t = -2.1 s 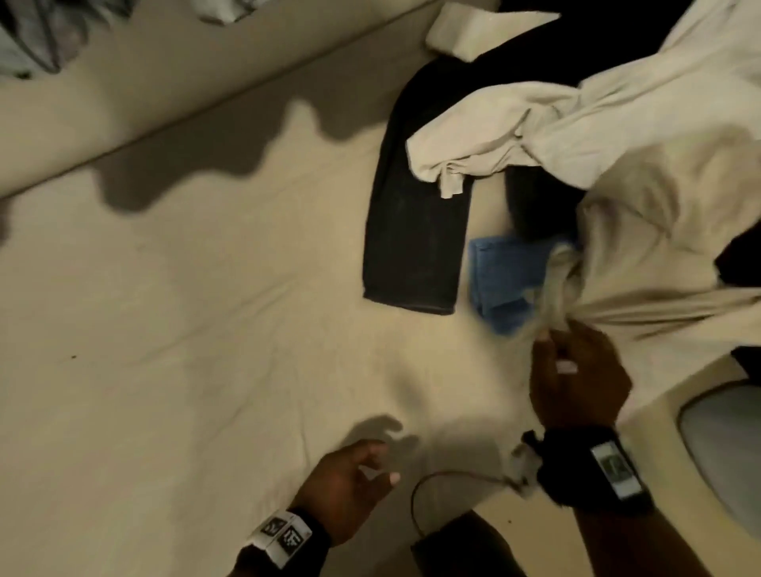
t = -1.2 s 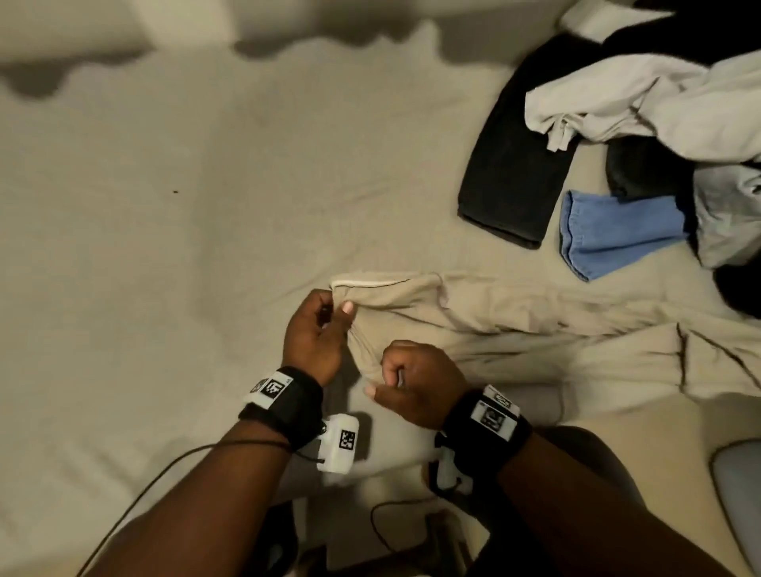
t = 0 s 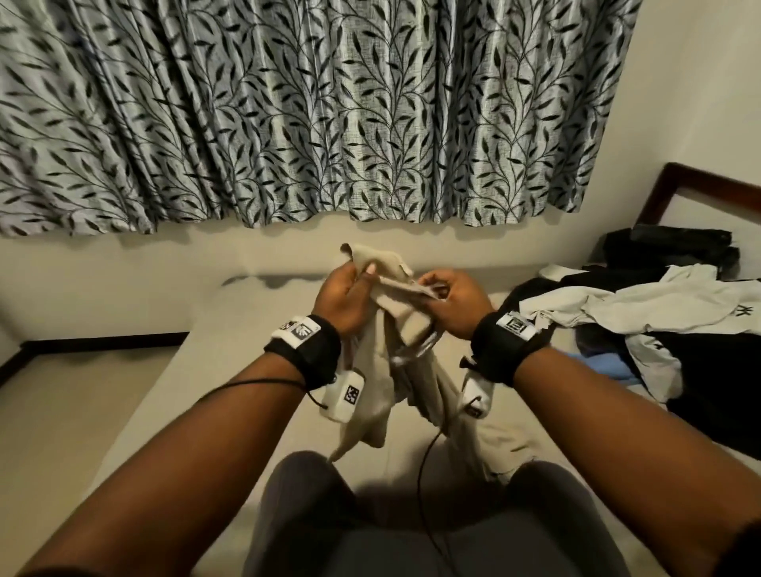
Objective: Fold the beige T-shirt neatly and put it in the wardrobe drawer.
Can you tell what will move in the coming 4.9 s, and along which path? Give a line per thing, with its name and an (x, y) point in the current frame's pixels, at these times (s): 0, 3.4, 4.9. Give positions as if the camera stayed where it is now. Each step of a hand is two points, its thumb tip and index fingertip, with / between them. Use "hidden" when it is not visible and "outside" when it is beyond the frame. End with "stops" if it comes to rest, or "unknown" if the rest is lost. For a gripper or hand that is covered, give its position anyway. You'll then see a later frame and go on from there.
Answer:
beige T-shirt: (407, 357) (370, 263) (339, 285)
left hand: (371, 262)/(385, 265) (208, 122)/(204, 139) (346, 170)/(327, 183)
right hand: (411, 301)/(418, 295) (495, 110)/(499, 121) (399, 233)/(400, 226)

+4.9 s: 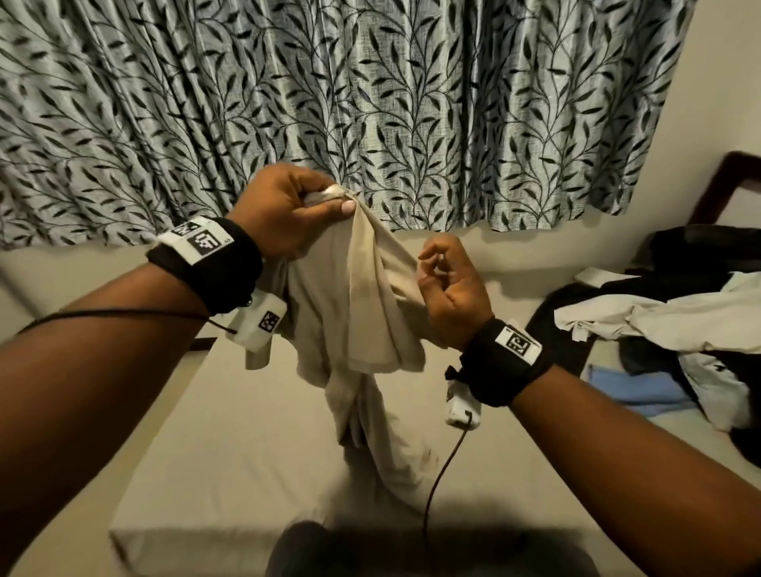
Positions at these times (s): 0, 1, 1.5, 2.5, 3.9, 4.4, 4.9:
beige T-shirt: (351, 327) (353, 313) (335, 311) (411, 316) (349, 245) (396, 174) (377, 363)
left hand: (357, 201)/(336, 214) (343, 176)/(320, 196) (324, 161)/(298, 180) (263, 281)/(279, 265) unknown
right hand: (418, 267)/(419, 259) (426, 294)/(437, 296) (424, 293)/(433, 300) (583, 149)/(575, 141) (554, 161)/(554, 160) (552, 121)/(555, 133) (519, 364)/(518, 362)

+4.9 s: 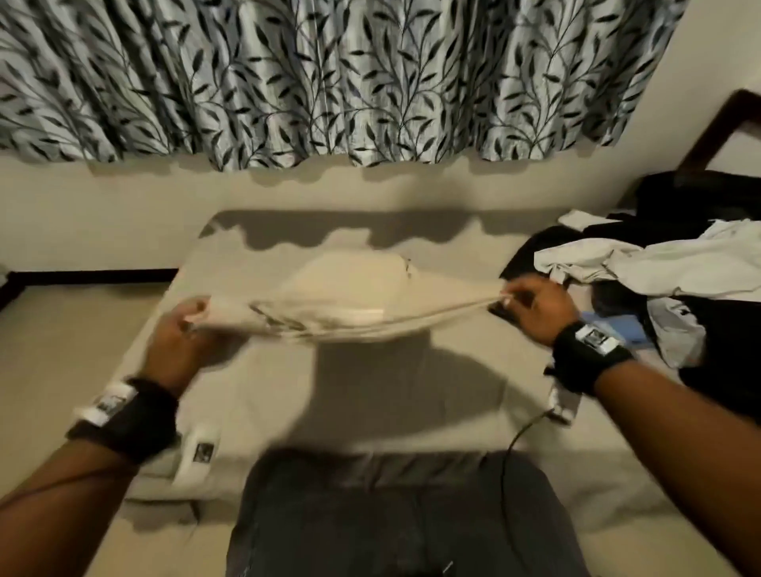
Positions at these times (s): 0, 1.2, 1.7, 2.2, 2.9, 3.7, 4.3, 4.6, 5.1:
beige T-shirt: (354, 297) (350, 373) (353, 342) (352, 352) (363, 348) (358, 349) (360, 359) (361, 356) (363, 383)
left hand: (229, 337)/(232, 329) (286, 478)/(300, 454) (294, 366)/(296, 370) (318, 394)/(319, 405) (326, 390)/(326, 383) (312, 406)/(303, 418) (318, 450)/(326, 406) (318, 434)/(329, 407) (321, 454)/(318, 448)
right hand: (503, 303)/(502, 301) (358, 479)/(352, 433) (364, 356)/(376, 346) (375, 416)/(395, 396) (399, 421)/(407, 415) (396, 415)/(398, 411) (409, 429)/(407, 420) (415, 447)/(409, 417) (440, 431)/(435, 429)

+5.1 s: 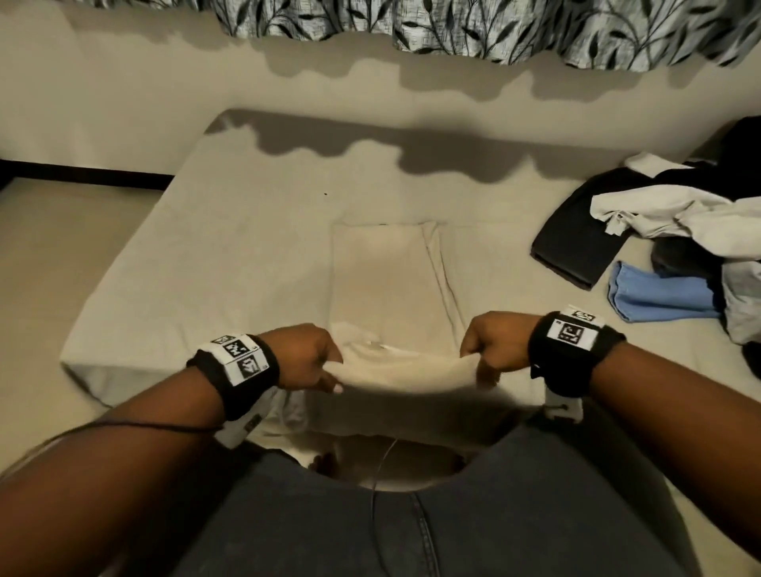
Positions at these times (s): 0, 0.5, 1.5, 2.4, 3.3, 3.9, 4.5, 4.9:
left hand: (340, 390)/(336, 382) (344, 320)/(339, 315) (336, 341)/(321, 358) (344, 268)/(333, 275) (397, 288)/(397, 264) (392, 312)/(374, 269) (347, 370)/(356, 355) (337, 376)/(340, 374)
right hand: (485, 381)/(479, 378) (457, 313)/(448, 308) (459, 348)/(475, 353) (440, 275)/(443, 275) (397, 296)/(401, 258) (416, 315)/(424, 271) (446, 393)/(440, 359) (485, 372)/(472, 372)

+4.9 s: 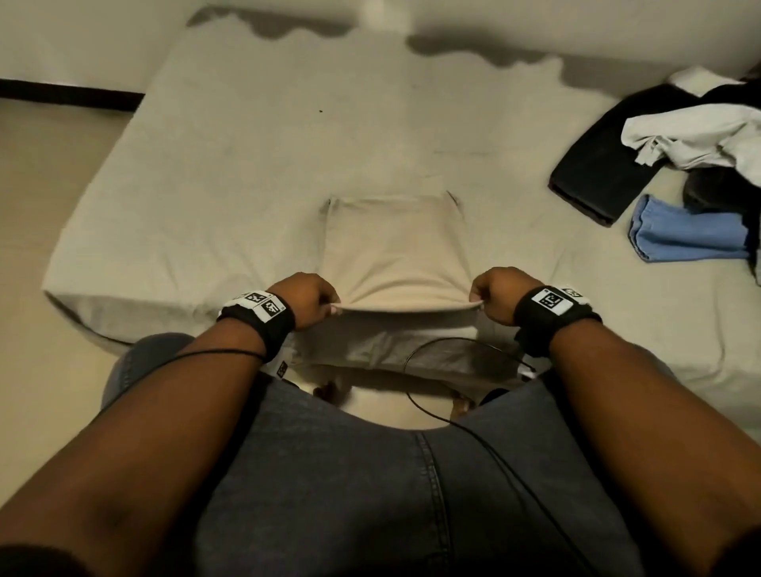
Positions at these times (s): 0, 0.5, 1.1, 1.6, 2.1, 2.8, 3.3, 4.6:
beige T-shirt: (397, 255) (398, 261) (397, 245) (396, 247) (409, 277) (401, 288) stops
left hand: (332, 309)/(335, 308) (333, 261)/(324, 264) (339, 203)/(327, 204) (352, 238)/(347, 231) (342, 251)/(344, 248) (403, 295)/(396, 266) (389, 301)/(357, 256) (335, 351)/(334, 281)
right hand: (489, 308)/(474, 308) (481, 256)/(476, 254) (465, 210)/(464, 209) (445, 251)/(448, 243) (470, 264)/(479, 265) (392, 308)/(400, 257) (411, 303)/(442, 249) (458, 340)/(467, 285)

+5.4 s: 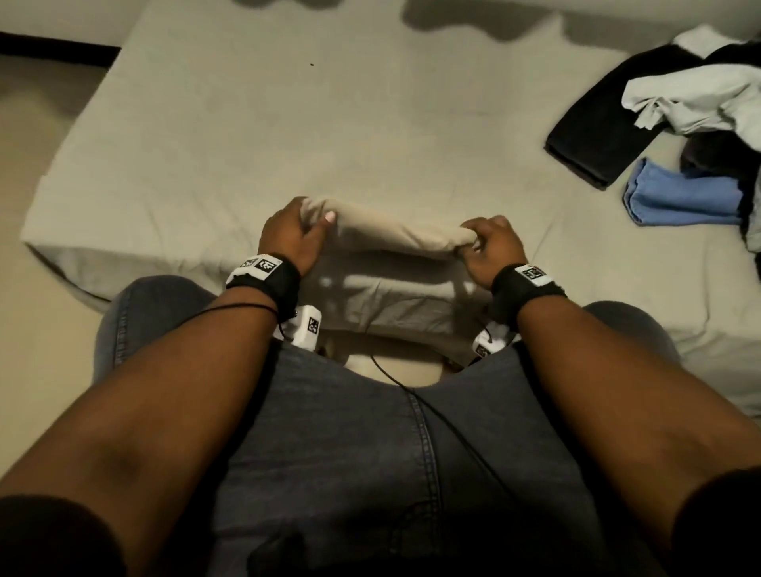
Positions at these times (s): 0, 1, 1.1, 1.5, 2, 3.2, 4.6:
beige T-shirt: (388, 230) (410, 233) (412, 230) (415, 242) stops
left hand: (329, 213)/(316, 208) (347, 220)/(331, 238) (348, 227)/(329, 243) (410, 231)/(410, 217) (392, 243)/(362, 207) (353, 223)/(343, 222) (346, 269)/(334, 287)
right hand: (462, 251)/(460, 234) (470, 236)/(484, 235) (476, 236)/(489, 230) (413, 247)/(432, 202) (442, 249)/(479, 219) (490, 241)/(491, 227) (485, 302)/(489, 293)

